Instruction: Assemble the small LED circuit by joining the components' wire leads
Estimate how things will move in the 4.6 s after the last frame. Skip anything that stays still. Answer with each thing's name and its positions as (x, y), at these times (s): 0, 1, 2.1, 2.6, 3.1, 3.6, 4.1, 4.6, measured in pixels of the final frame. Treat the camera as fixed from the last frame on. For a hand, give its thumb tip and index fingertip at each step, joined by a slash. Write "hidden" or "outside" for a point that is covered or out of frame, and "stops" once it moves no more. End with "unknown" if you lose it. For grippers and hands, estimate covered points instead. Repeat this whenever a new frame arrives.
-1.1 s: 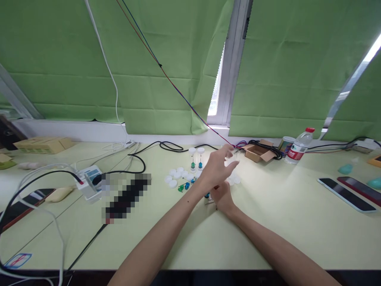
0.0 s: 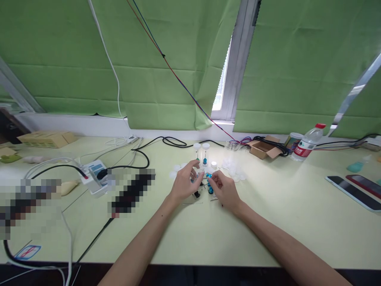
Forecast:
clear plastic tube: (196, 172) (199, 178) (203, 179) stops
left hand: (202, 174)/(201, 165) (205, 180)/(206, 168) (207, 186)/(210, 172) (207, 184)/(210, 171) (207, 182)/(209, 170) (207, 182)/(213, 172) (208, 183)/(212, 176) (208, 185)/(213, 180)
right hand: (210, 180)/(213, 183) (213, 176)/(215, 179) (223, 170)/(226, 172) (222, 169)/(225, 170) (215, 171)/(215, 174) (214, 172)/(214, 173) (214, 173)/(216, 174) (211, 175)/(215, 176)

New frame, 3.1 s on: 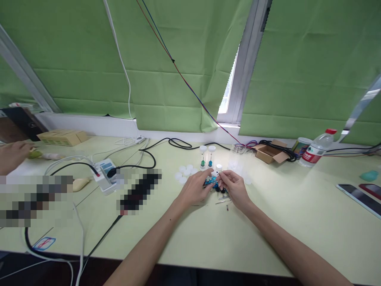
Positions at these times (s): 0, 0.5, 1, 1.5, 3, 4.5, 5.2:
left hand: (213, 184)/(215, 172) (213, 184)/(219, 174) (214, 185)/(218, 178) (214, 187)/(219, 182) (214, 188)/(219, 185) (215, 186)/(216, 179) (214, 183)/(216, 175)
right hand: (222, 174)/(221, 176) (221, 174)/(221, 175) (220, 175)/(222, 176) (218, 177)/(221, 178) (216, 177)/(220, 179) (218, 176)/(219, 183) (222, 173)/(223, 187)

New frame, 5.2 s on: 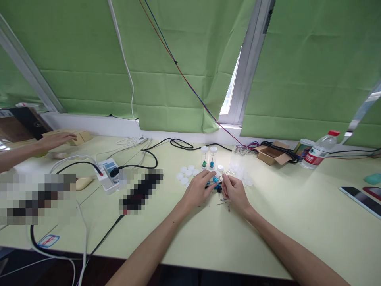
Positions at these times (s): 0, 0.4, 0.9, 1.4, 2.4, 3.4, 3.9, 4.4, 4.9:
right hand: (224, 174)/(225, 187) (222, 175)/(225, 188) (218, 177)/(224, 191) (217, 179)/(223, 192) (219, 178)/(223, 188) (218, 178)/(223, 189) (219, 179)/(222, 188) (217, 180)/(222, 186) (216, 183)/(223, 187)

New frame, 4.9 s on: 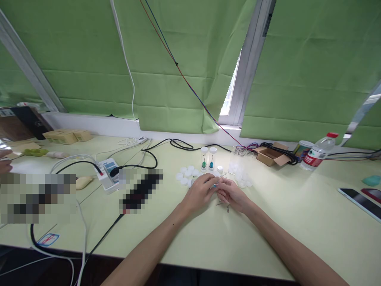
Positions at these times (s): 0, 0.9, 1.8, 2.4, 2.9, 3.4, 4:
clear plastic tube: (211, 185) (200, 175) (195, 174) (195, 174) (196, 175) (201, 175) (209, 181)
blue LED component with wire lead: (214, 185) (199, 181) hidden hidden hidden (198, 181) (206, 185)
left hand: (216, 187)/(223, 181) (206, 172)/(202, 166) (201, 168)/(195, 166) (202, 168)/(196, 167) (203, 169)/(197, 167) (208, 172)/(203, 168) (216, 181)/(216, 172)
right hand: (216, 183)/(222, 188) (220, 179)/(221, 179) (214, 184)/(215, 171) (214, 181)/(215, 173) (220, 180)/(218, 179) (221, 177)/(220, 175) (228, 177)/(223, 175)

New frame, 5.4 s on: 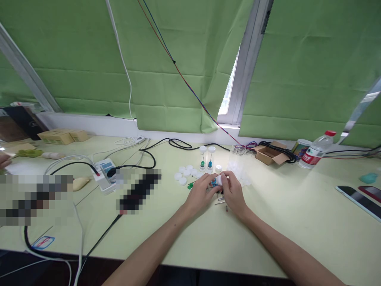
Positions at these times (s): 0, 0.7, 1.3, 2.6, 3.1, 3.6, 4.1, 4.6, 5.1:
left hand: (219, 186)/(222, 177) (220, 186)/(221, 179) (220, 187)/(220, 179) (219, 187)/(222, 181) (219, 188)/(222, 184) (219, 188)/(222, 185) (218, 190)/(221, 187) (218, 189)/(221, 185) (218, 190)/(220, 188)
right hand: (224, 175)/(220, 178) (224, 175)/(220, 180) (225, 175)/(221, 180) (222, 177)/(222, 186) (219, 177)/(222, 187) stops

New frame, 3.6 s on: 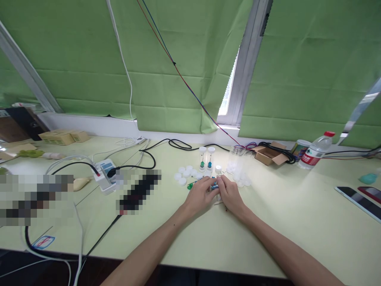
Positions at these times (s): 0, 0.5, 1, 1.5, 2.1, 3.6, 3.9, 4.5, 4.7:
white plastic cap: hidden hidden hidden hidden hidden (228, 180) (225, 184) (222, 187) (221, 186)
left hand: (218, 189)/(221, 185) (217, 190)/(220, 187) (218, 190)/(220, 186) (217, 190)/(219, 188) (217, 191)/(218, 188) (211, 176)/(211, 177) (212, 177)/(211, 183) (208, 180)/(206, 191) (207, 180)/(206, 191)
right hand: (218, 178)/(222, 188) (218, 178)/(221, 189) (218, 178)/(221, 189) (217, 177)/(220, 190) (216, 178)/(219, 191) (229, 173)/(231, 181) (225, 175)/(227, 184) (221, 178)/(224, 188) (221, 178)/(223, 188)

